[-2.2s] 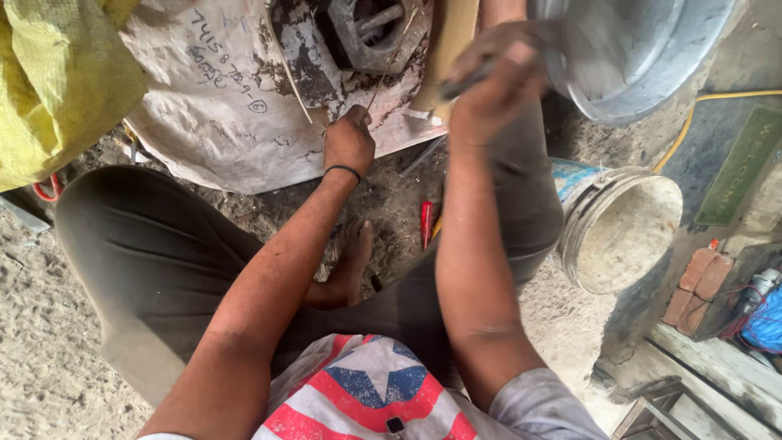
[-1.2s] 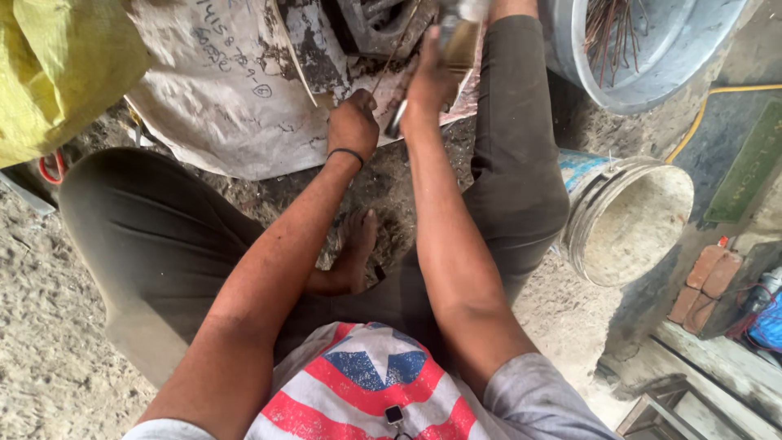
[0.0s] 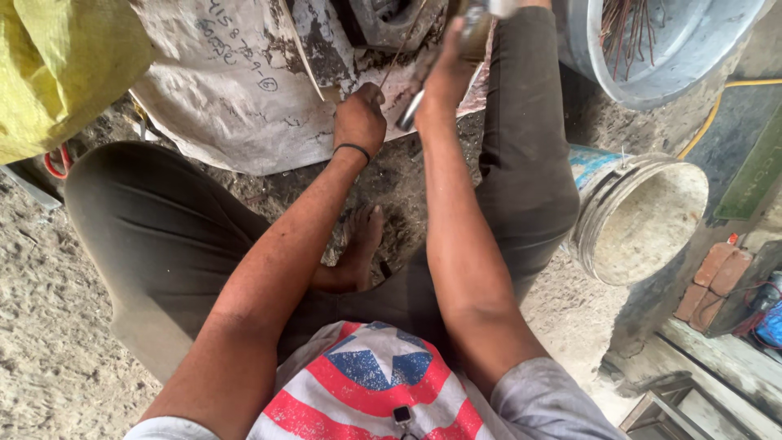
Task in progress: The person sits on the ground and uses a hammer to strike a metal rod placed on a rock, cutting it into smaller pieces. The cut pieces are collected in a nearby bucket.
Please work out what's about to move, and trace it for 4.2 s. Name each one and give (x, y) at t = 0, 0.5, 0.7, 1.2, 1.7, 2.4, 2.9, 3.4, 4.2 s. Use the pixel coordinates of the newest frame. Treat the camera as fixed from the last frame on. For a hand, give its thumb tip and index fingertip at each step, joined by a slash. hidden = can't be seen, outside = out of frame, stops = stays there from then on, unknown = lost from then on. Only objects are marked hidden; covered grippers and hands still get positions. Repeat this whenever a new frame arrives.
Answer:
steel-handled hammer: (455, 51) (434, 46) (493, 39) (542, 87) (548, 72) (568, 66) (610, 130) (634, 137) (587, 104)
thin copper wire piece: (403, 44) (402, 46) (400, 58) (390, 45) (355, 69) hidden hidden hidden hidden
left hand: (372, 101)/(378, 99) (371, 102)/(376, 97) (379, 96)/(380, 90) (370, 93)/(371, 83) (381, 109)/(391, 110) outside (493, 74)/(511, 56) (555, 45)/(551, 47) (361, 117)/(363, 114)
right hand: (460, 21)/(439, 41) (438, 17)/(430, 54) (507, 10)/(474, 42) (548, 81)/(505, 109) (551, 67)/(515, 97) (590, 48)/(546, 73) (621, 117)/(569, 118) (653, 126)/(607, 125) (600, 87)/(548, 102)

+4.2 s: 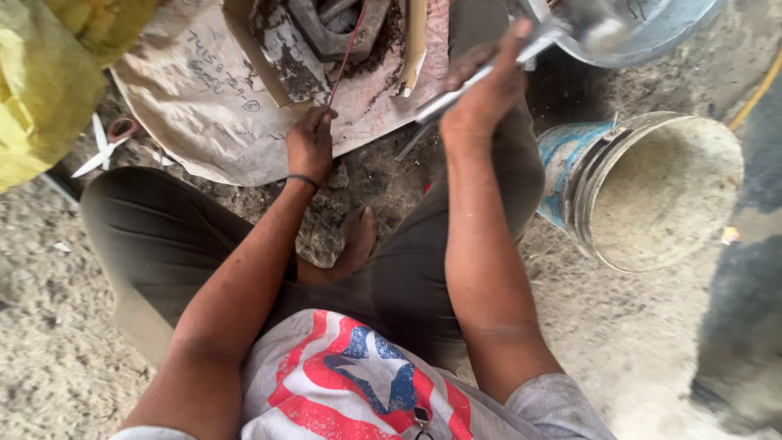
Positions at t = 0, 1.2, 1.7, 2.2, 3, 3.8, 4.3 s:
steel-handled hammer: (519, 55) outside (408, 12) (399, 44) (430, 18) (494, 62) (514, 47)
red insulated wire piece: (348, 51) (366, 51) (365, 50) (362, 58) (363, 54) (368, 68) hidden
left hand: (327, 117)/(331, 115) (345, 111)/(351, 106) (345, 108)/(350, 103) (346, 105)/(350, 101) (345, 108)/(346, 102) (346, 118)/(351, 123) (129, 174)/(141, 166)
right hand: (524, 33)/(483, 64) outside/(430, 2) outside/(398, 26) (400, 19)/(417, 17) outside/(424, 20) (496, 53)/(464, 86) (520, 33)/(484, 69)

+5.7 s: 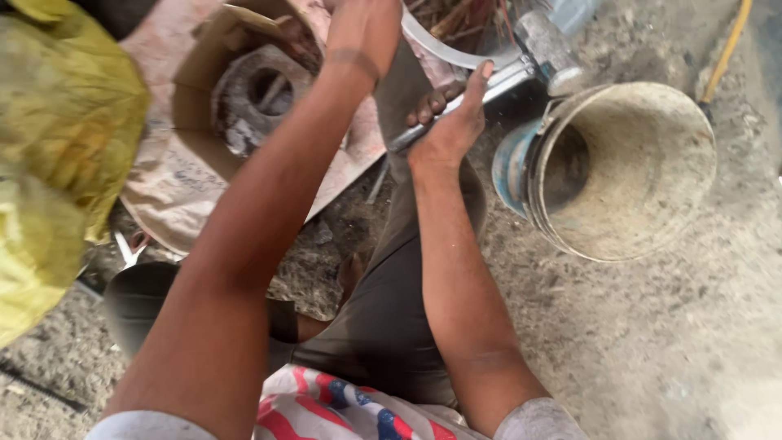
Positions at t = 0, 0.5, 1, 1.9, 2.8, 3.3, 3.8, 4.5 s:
steel-handled hammer: (499, 83) (448, 59) (332, 90) (368, 129) (398, 115) (380, 137) (397, 113) (421, 86)
right hand: (493, 71)/(456, 98) (453, 19)/(437, 19) (304, 79)/(320, 110) (330, 71)/(321, 142) (377, 49)/(354, 111) (371, 35)/(343, 99) (409, 54)/(369, 106) (455, 50)/(417, 101)

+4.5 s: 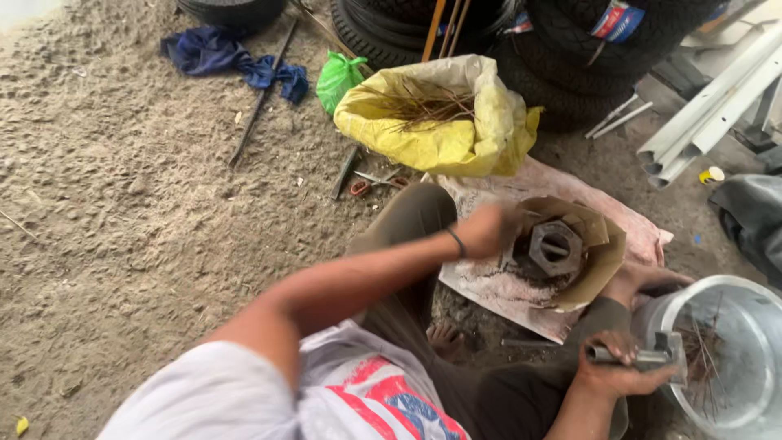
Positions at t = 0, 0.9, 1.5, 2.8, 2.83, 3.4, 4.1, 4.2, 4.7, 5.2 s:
steel-handled hammer: (645, 358) (615, 310) (558, 281) (558, 284) (562, 281) (563, 290) (588, 291) (603, 283) (591, 296) (636, 347)
left hand: (517, 223)/(525, 226) (498, 292)/(502, 293) (498, 292)/(505, 292) (495, 295)/(497, 298) (496, 295)/(498, 299) (495, 295)/(498, 299) (495, 297)/(497, 301) (494, 297)/(497, 302) (498, 297)/(500, 299) (502, 305)/(504, 308)
right hand: (685, 372)/(636, 360) (594, 296)/(581, 312) (559, 261)/(544, 281) (565, 271)/(548, 288) (575, 272)/(557, 287) (568, 282)/(546, 291) (599, 284)/(581, 289) (606, 278)/(584, 278) (611, 292)/(583, 294) (652, 348)/(617, 342)

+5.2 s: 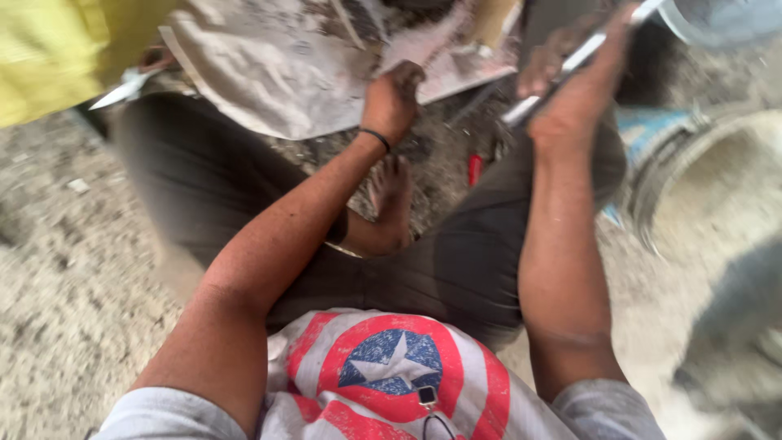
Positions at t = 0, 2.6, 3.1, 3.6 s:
steel-handled hammer: (611, 34) hidden hidden (578, 70)
white woven sack with writing: (299, 67) (349, 81) (355, 82) (345, 76)
left hand: (414, 85)/(419, 84) (305, 127)/(293, 108) (277, 108)/(286, 94) (325, 140)/(321, 127)

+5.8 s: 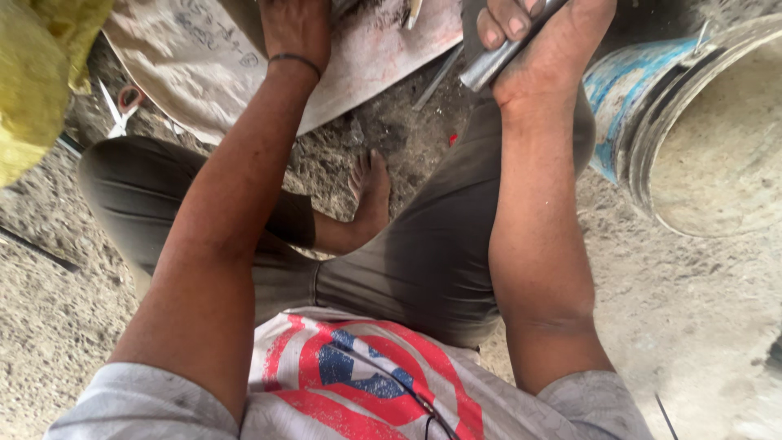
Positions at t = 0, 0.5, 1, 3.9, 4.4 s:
steel-handled hammer: (532, 24) outside outside outside (751, 1)
right hand: outside/(544, 4) outside outside outside outside

